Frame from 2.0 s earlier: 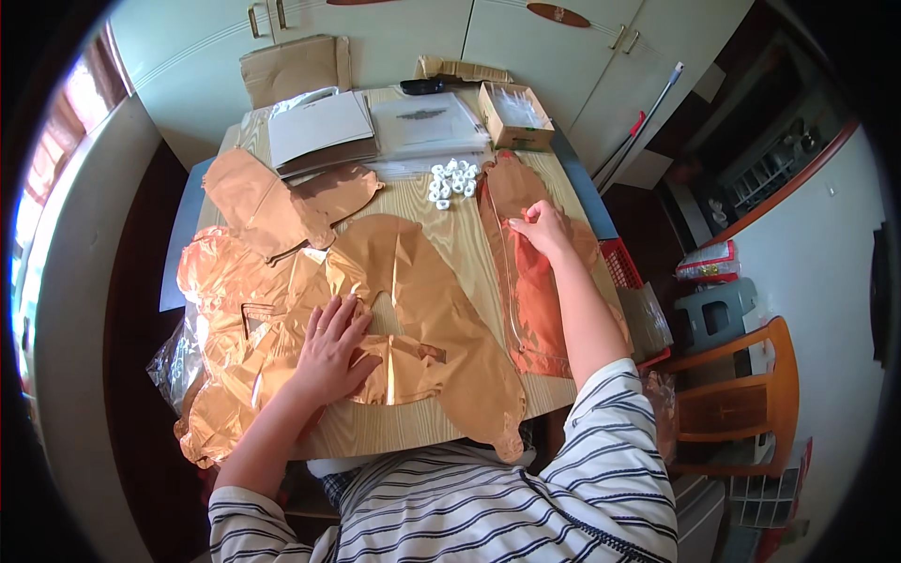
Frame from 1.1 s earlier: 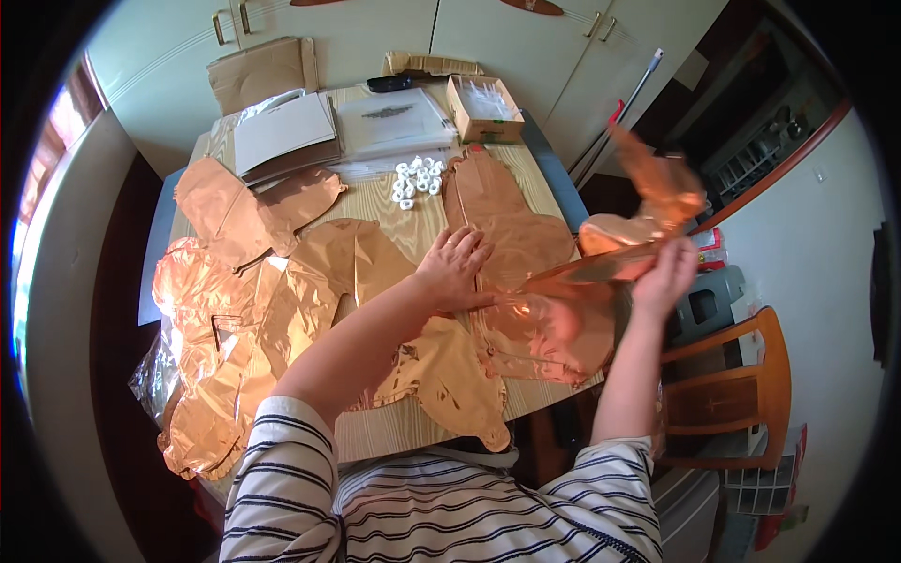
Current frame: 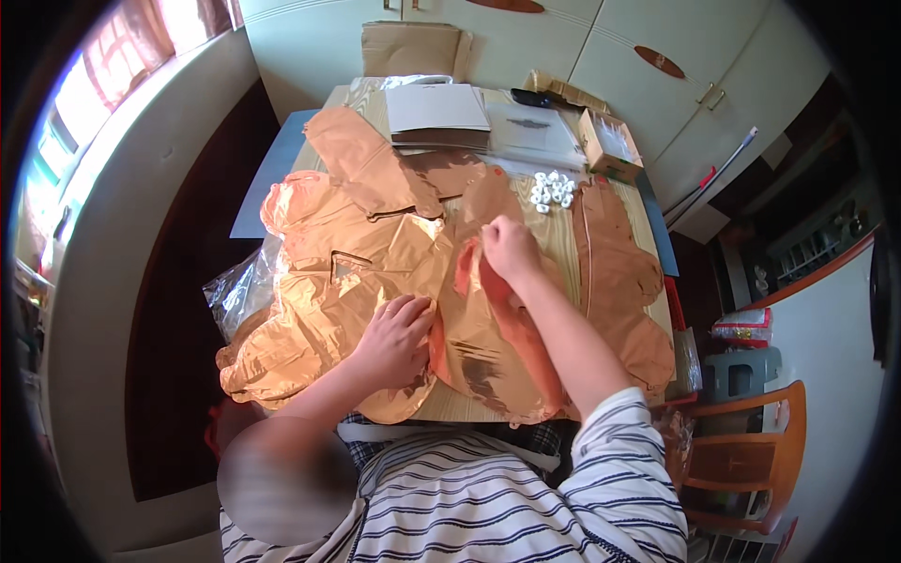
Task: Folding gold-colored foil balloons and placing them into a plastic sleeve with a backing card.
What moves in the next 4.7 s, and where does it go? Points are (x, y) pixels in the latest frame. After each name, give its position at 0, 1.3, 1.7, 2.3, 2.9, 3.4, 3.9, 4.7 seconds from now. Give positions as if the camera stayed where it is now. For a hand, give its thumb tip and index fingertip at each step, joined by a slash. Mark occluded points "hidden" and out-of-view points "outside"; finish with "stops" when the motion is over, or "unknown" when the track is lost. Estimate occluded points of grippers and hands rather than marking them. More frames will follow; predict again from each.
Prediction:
gold foil letter balloon with red valve: (490, 312) (500, 294) stops
left hand: (423, 347)/(429, 314) (424, 203)/(420, 203) (426, 198)/(423, 192) (424, 227)/(434, 216) (423, 214)/(430, 208) (423, 190)/(417, 190) (415, 190)/(407, 188) (407, 175)/(405, 170)
right hand: (491, 228)/(493, 232) (511, 261)/(516, 245) (442, 194)/(440, 189) (430, 192)/(436, 193) (434, 192)/(433, 193) (432, 193)/(429, 194) (432, 180)/(441, 174) (423, 197)/(438, 178)

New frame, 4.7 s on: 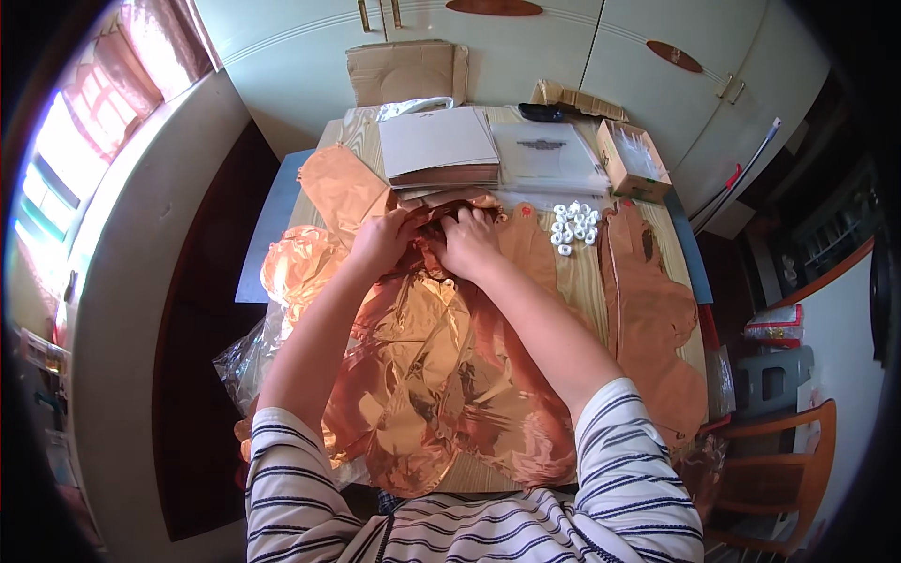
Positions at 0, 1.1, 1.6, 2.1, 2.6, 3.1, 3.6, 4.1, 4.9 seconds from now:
gold foil letter balloon: (401, 208) (190, 118) (399, 205) (528, 178) (530, 381) (541, 387) (533, 388) (541, 402) (547, 385)
left hand: (410, 222)/(408, 214) (167, 104)/(168, 103) (364, 204)/(365, 197) (479, 437)/(484, 394) (493, 445)/(499, 419) (483, 445)/(492, 416) (459, 423)/(463, 399) (500, 432)/(509, 415) (518, 434)/(532, 415)
right hand: (430, 244)/(445, 220) (425, 253)/(437, 219) (405, 196)/(398, 132) (651, 160)/(652, 144) (588, 460)/(585, 444) (571, 476)/(568, 461) (567, 480)/(566, 467) (565, 522)/(567, 503) (594, 473)/(582, 475)

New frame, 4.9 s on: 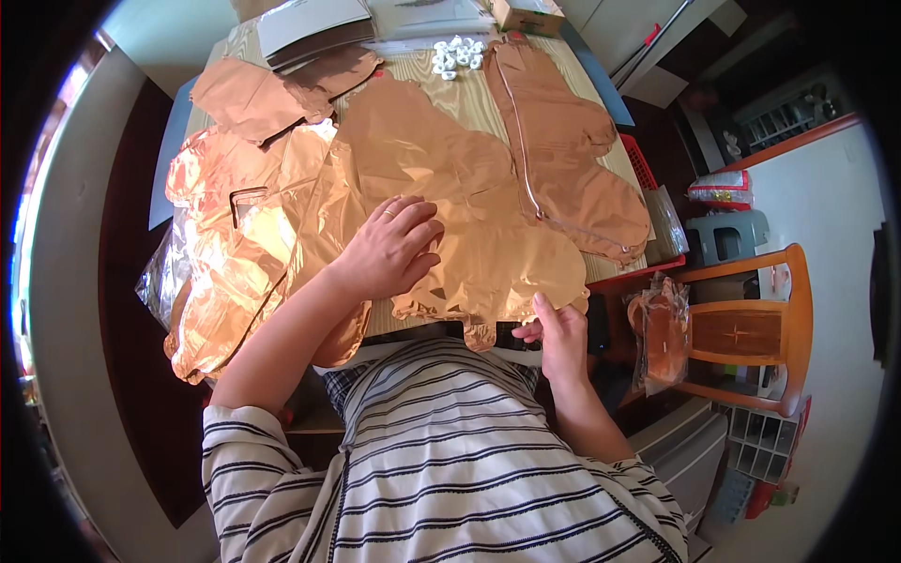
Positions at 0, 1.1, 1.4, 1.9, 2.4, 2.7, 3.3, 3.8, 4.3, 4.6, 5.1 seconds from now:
gold foil letter balloon: (450, 197) (437, 181) (432, 178) (429, 180) (430, 180) (431, 179) (429, 183) (431, 183) (430, 170) (431, 166) (419, 162)
left hand: (432, 258)/(440, 230) (446, 256)/(470, 220) (432, 276)/(472, 218) (427, 273)/(471, 218) (422, 280)/(469, 217) (440, 243)/(466, 208) (459, 262)/(480, 232) (459, 261)/(479, 236) (444, 232)/(455, 198) (434, 223)/(435, 191) (434, 224)/(436, 192)
right hand: (535, 294)/(523, 302) (504, 298)/(510, 292) (459, 325)/(457, 307) (491, 268)/(489, 235) (483, 273)/(480, 235) (482, 275)/(478, 235) (494, 287)/(486, 254) (499, 318)/(491, 299) (502, 316)/(493, 300) (514, 292)/(493, 258) (484, 152)/(491, 149)

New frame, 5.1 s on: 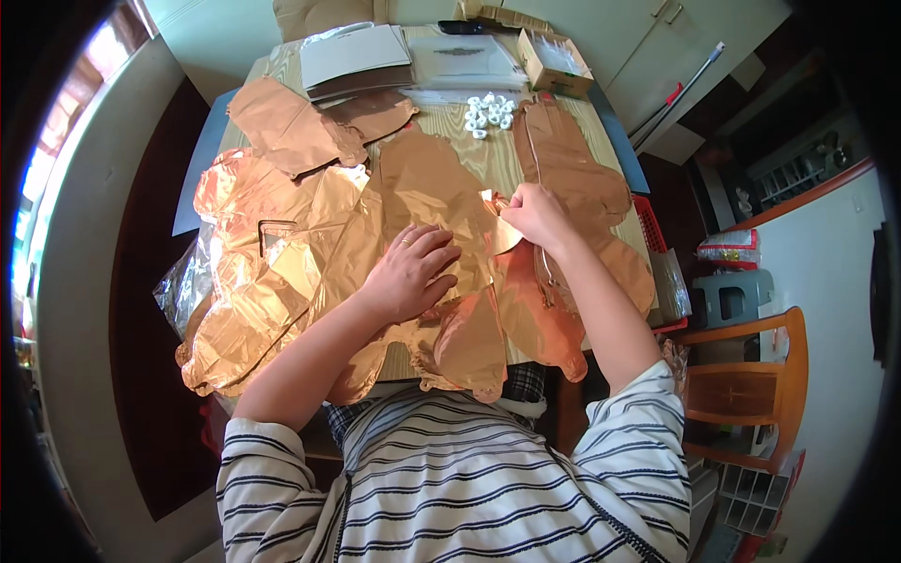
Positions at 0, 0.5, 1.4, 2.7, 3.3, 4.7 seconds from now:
gold A-shaped foil balloon: (358, 236) (358, 236) (367, 239) (376, 234) (379, 229) (387, 230)
gold foil letter balloon: (443, 218) (437, 221) (437, 246) (438, 251) (450, 237) (450, 249)
left hand: (452, 280)/(458, 251) (452, 280)/(459, 249) (372, 297)/(373, 263) (392, 280)/(396, 244) (448, 259)/(456, 237) (488, 269)/(484, 213)
right hand: (505, 214)/(512, 211) (481, 233)/(476, 207) (484, 245)/(477, 207) (480, 251)/(473, 214) (481, 259)/(477, 216) (498, 288)/(488, 254)

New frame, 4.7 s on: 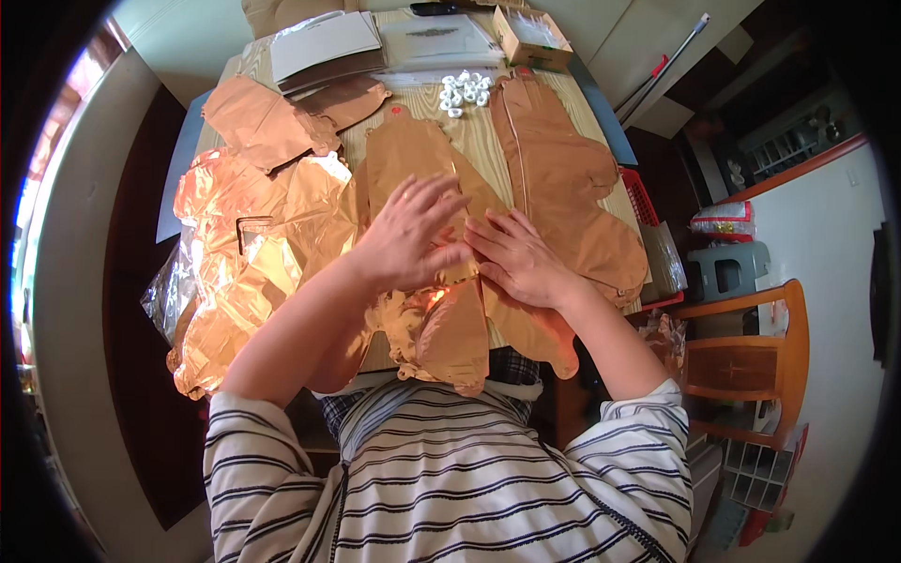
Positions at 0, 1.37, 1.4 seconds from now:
gold A-shaped foil balloon: (363, 218) (427, 269) (427, 268)
gold foil letter balloon: (429, 232) (415, 204) (415, 203)
left hand: (468, 251)/(462, 193) (424, 300)/(430, 231) (423, 300)/(432, 231)
right hand: (482, 269)/(470, 235) (467, 323)/(463, 323) (479, 298)/(476, 292)

